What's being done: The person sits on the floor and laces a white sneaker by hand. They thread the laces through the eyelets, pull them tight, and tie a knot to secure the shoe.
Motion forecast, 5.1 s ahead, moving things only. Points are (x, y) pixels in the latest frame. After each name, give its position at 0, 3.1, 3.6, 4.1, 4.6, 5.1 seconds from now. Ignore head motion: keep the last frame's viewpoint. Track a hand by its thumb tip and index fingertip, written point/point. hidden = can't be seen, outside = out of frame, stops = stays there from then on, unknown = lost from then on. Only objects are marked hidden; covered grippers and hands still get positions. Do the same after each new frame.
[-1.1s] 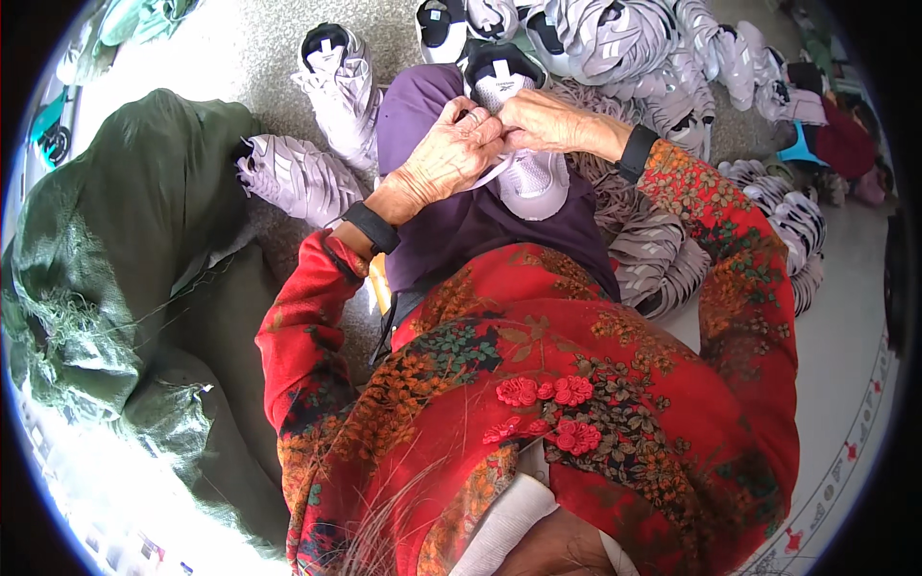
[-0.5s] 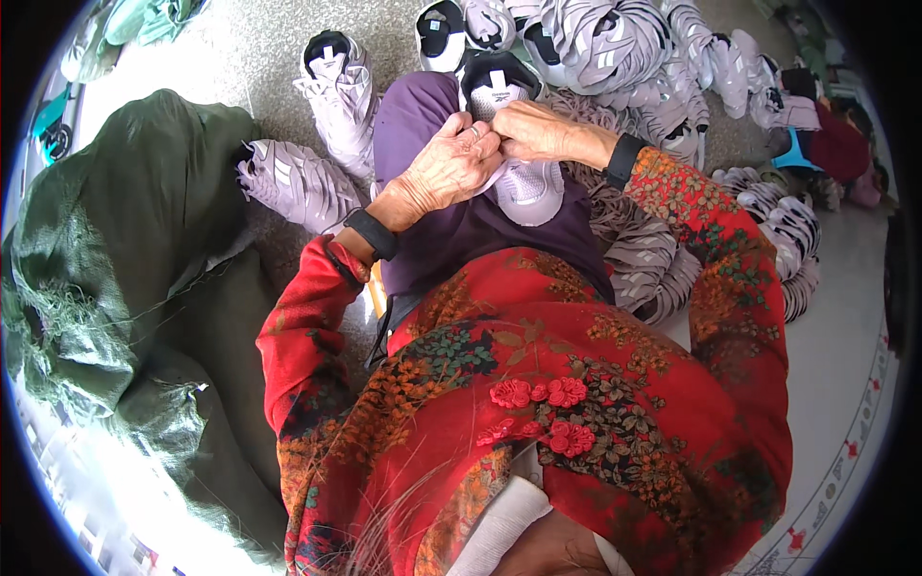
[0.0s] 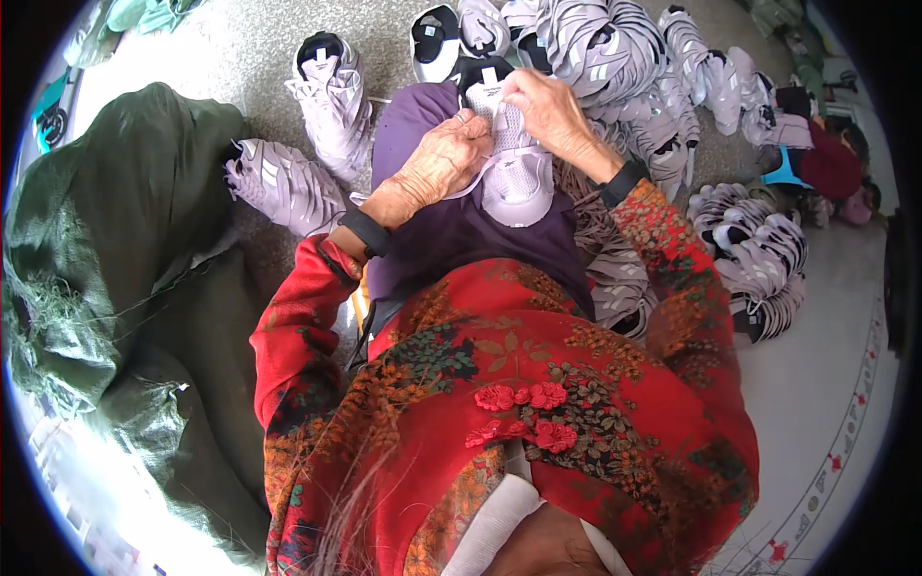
flat white shoelace: (478, 170) (526, 83) (483, 134) (491, 116) (498, 121) (495, 150)
left hand: (477, 163)/(480, 157) (503, 86)/(512, 107) (486, 58)/(494, 76) (502, 55)/(509, 73) (477, 159)/(476, 186) (488, 164)/(489, 181)

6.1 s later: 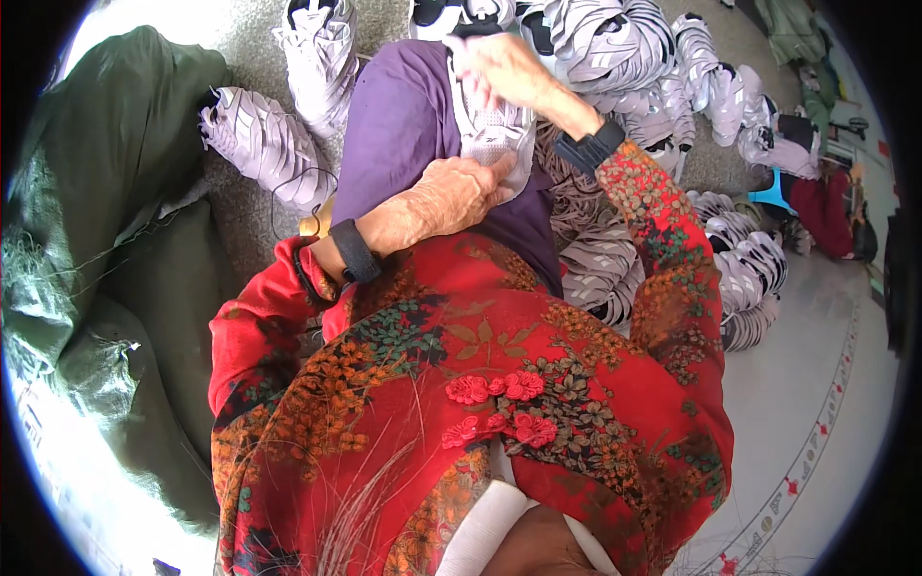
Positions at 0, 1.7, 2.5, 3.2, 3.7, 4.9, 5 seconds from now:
flat white shoelace: (475, 98) (494, 117) (512, 116) (496, 108) (503, 116) (465, 93) (470, 92)
left hand: (501, 193)/(510, 159) (204, 107)/(204, 116) (507, 82)/(505, 83) (487, 63)/(489, 58) (476, 90)/(490, 84) outside (378, 22)/(394, 1)

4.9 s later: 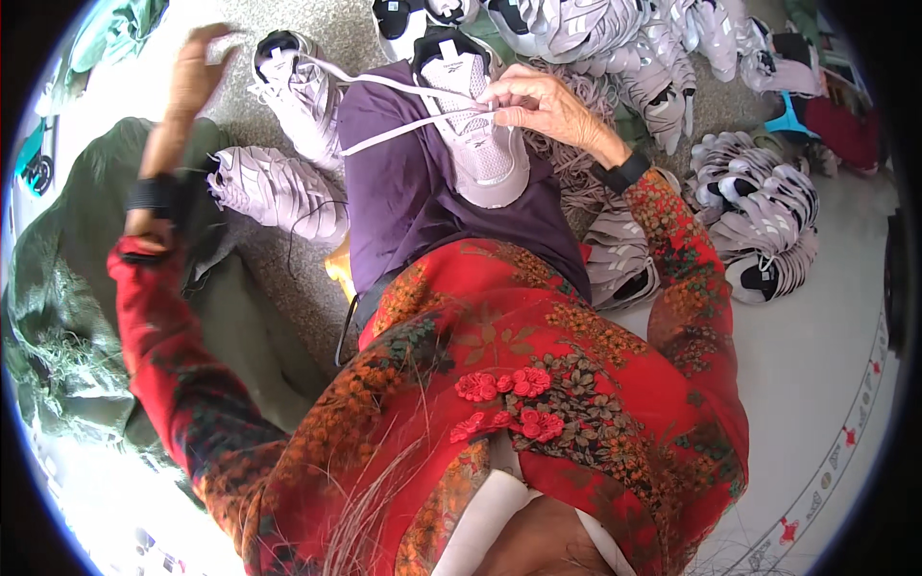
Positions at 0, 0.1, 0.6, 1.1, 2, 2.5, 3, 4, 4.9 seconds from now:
flat white shoelace: (439, 104) (444, 102) (469, 111) (467, 111) (453, 101) (449, 114) (418, 125) (446, 125) (452, 137)
left hand: (217, 53)/(219, 34) (335, 60)/(342, 35) (446, 105)/(442, 93) (444, 100)/(439, 92) (406, 47)/(402, 36) (446, 99)/(464, 140) (332, 138)/(342, 137) (435, 123)/(430, 120) (443, 128)/(436, 132)
right hand: (495, 120)/(485, 103) (495, 121)/(489, 106) (498, 126)/(501, 112) (498, 111)/(502, 105) (495, 119)/(497, 115) (507, 108)/(509, 103) (509, 106)/(512, 100) (466, 106)/(463, 100) (466, 123)/(459, 117)

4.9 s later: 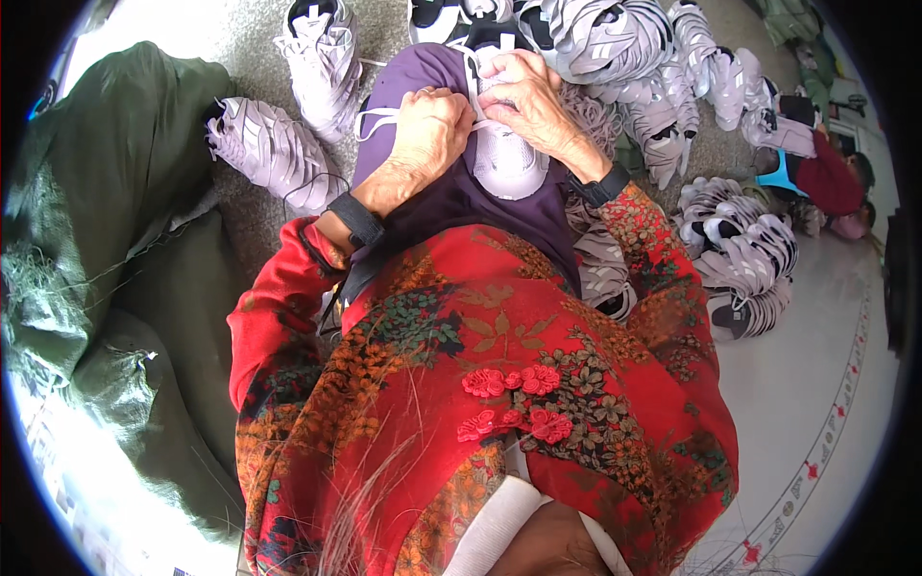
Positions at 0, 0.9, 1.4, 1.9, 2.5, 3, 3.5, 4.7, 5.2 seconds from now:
flat white shoelace: (475, 124) (475, 121) (472, 116) (542, 93) (565, 81) (579, 106) (515, 56) (558, 89) (502, 111)
left hand: (469, 113)/(460, 116) (474, 115)/(469, 106) (466, 112)/(476, 90) (476, 108)/(482, 92) (487, 110)/(461, 82) (454, 101)/(443, 85) (484, 46)/(495, 51) (494, 70)/(489, 43) (479, 72)/(472, 50)
right hand: (492, 113)/(487, 106) (497, 109)/(492, 96) (492, 94)/(488, 81) (814, 100)/(816, 90) (825, 74)/(819, 64) (834, 147)/(831, 154) unknown

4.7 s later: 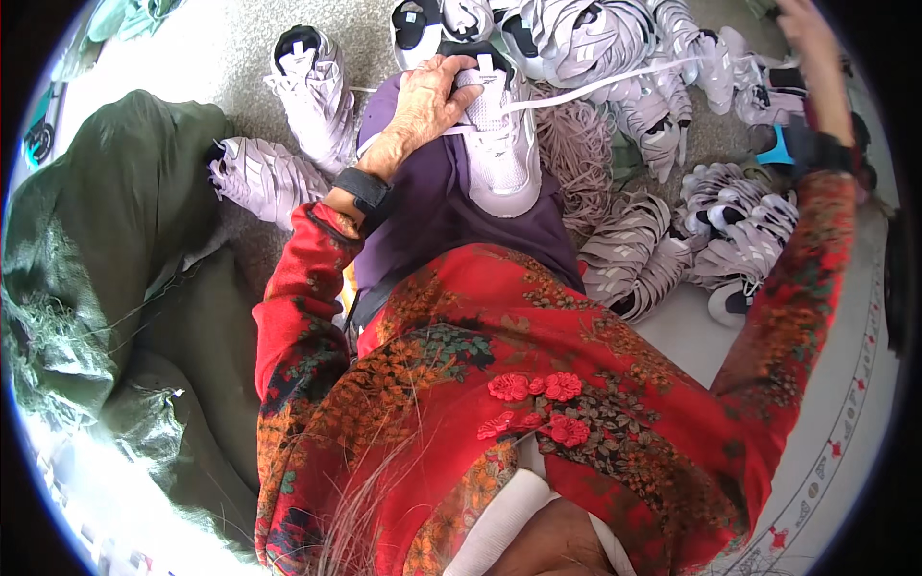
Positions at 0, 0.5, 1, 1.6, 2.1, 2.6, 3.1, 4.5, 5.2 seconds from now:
flat white shoelace: (540, 102) (489, 132) (488, 128) (489, 122) (463, 119) (436, 125) (529, 93) (444, 122) (485, 113)
left hand: (476, 91)/(468, 64) (463, 94)/(453, 73) (465, 118)/(461, 106) (478, 125)/(471, 111) (378, 109)/(379, 91) (271, 116)/(272, 99) (490, 87)/(491, 82) (416, 141)/(412, 128) (477, 133)/(477, 121)
right hand: outside (510, 111)/(513, 109) (500, 118)/(504, 113) (495, 117)/(504, 96) (503, 101)/(500, 81) (475, 125)/(473, 114) outside (498, 123)/(496, 113) (525, 113)/(522, 102)

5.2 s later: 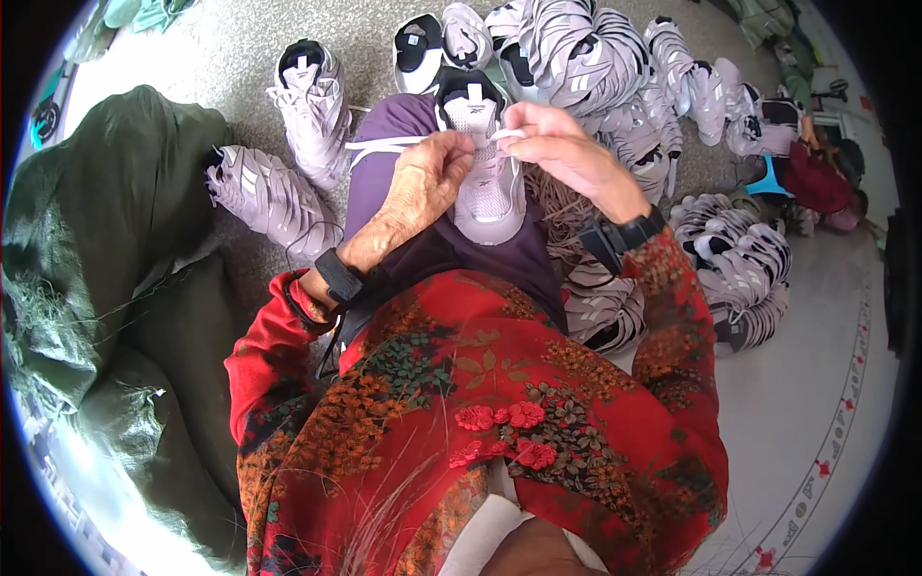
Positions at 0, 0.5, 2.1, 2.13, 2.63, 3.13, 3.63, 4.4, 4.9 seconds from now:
flat white shoelace: (475, 140) (557, 145) (536, 140) (537, 141) (504, 154) (501, 152) (501, 149) (440, 124) (463, 147)
left hand: (467, 159)/(468, 147) (525, 164)/(524, 166) (482, 145)/(473, 126) (487, 145)/(475, 126) (491, 125)/(491, 123) (505, 126)/(504, 125) (483, 145)/(492, 129) (175, 66)/(180, 47) (446, 143)/(459, 168)

